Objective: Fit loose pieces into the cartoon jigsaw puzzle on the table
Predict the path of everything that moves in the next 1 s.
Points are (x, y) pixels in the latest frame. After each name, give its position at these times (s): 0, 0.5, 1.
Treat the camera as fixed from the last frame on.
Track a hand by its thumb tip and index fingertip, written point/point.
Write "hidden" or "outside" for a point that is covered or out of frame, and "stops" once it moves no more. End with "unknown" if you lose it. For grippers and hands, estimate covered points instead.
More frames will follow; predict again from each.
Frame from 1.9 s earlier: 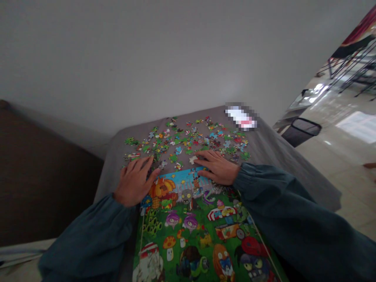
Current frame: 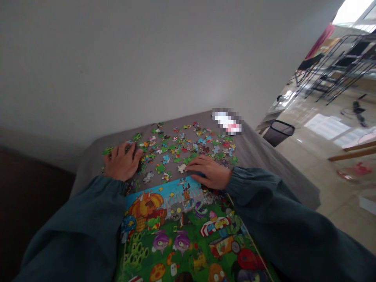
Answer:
left hand: (140, 150)/(136, 145) (138, 162)/(136, 155) (143, 174)/(143, 159)
right hand: (191, 177)/(183, 173) (211, 150)/(205, 141) (210, 156)/(204, 147)

